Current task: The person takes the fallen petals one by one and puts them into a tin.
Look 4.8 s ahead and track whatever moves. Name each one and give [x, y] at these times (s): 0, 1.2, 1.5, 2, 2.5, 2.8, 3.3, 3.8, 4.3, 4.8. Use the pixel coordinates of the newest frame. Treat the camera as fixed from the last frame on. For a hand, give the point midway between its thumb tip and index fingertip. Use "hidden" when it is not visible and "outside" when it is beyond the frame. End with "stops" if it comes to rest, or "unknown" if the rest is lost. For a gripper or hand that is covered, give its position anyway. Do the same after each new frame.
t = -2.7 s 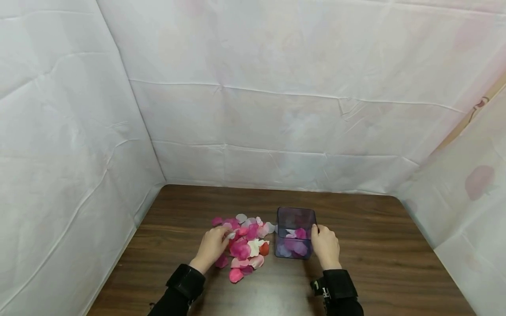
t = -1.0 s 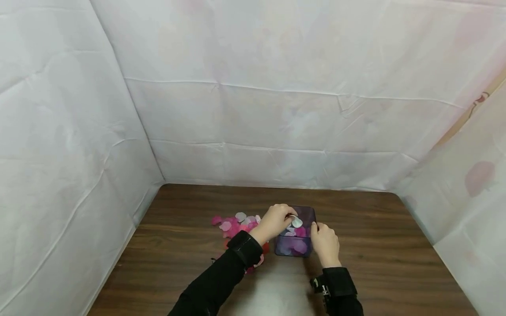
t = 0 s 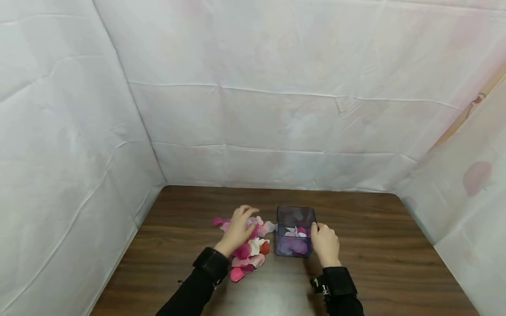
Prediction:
magenta petal: hidden [233, 227] [254, 214] [296, 219] hidden hidden hidden hidden hidden hidden
deep pink petal: hidden hidden hidden hidden hidden hidden hidden [238, 249] [244, 232] [285, 211]
left hand: [258, 221] [235, 228] [253, 212] [297, 218] [304, 226] [297, 217] [248, 233] [240, 251] [245, 236] [285, 217]

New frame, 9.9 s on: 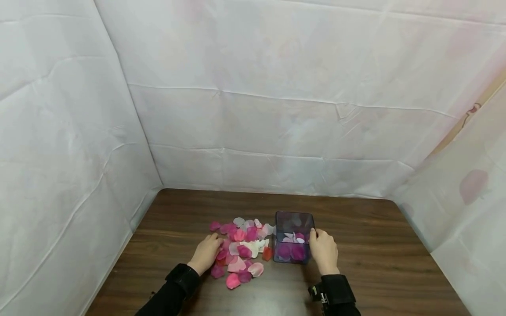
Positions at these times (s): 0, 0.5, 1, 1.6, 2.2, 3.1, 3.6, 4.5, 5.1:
light pink petal: [222, 239] [221, 235] [236, 233] [275, 218] hidden hidden hidden hidden hidden
rose pink petal: [222, 255] [222, 255] [222, 255] [222, 255] [222, 255] [227, 258] [229, 259] [239, 237] [293, 224]
left hand: [221, 248] [222, 243] [235, 241] [276, 221] [302, 233] [228, 265] [229, 264] [241, 239] [297, 226]

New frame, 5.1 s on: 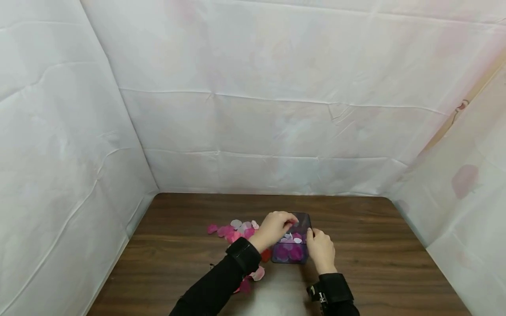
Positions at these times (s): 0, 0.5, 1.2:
left hand: [294, 225] [287, 225] [236, 286]

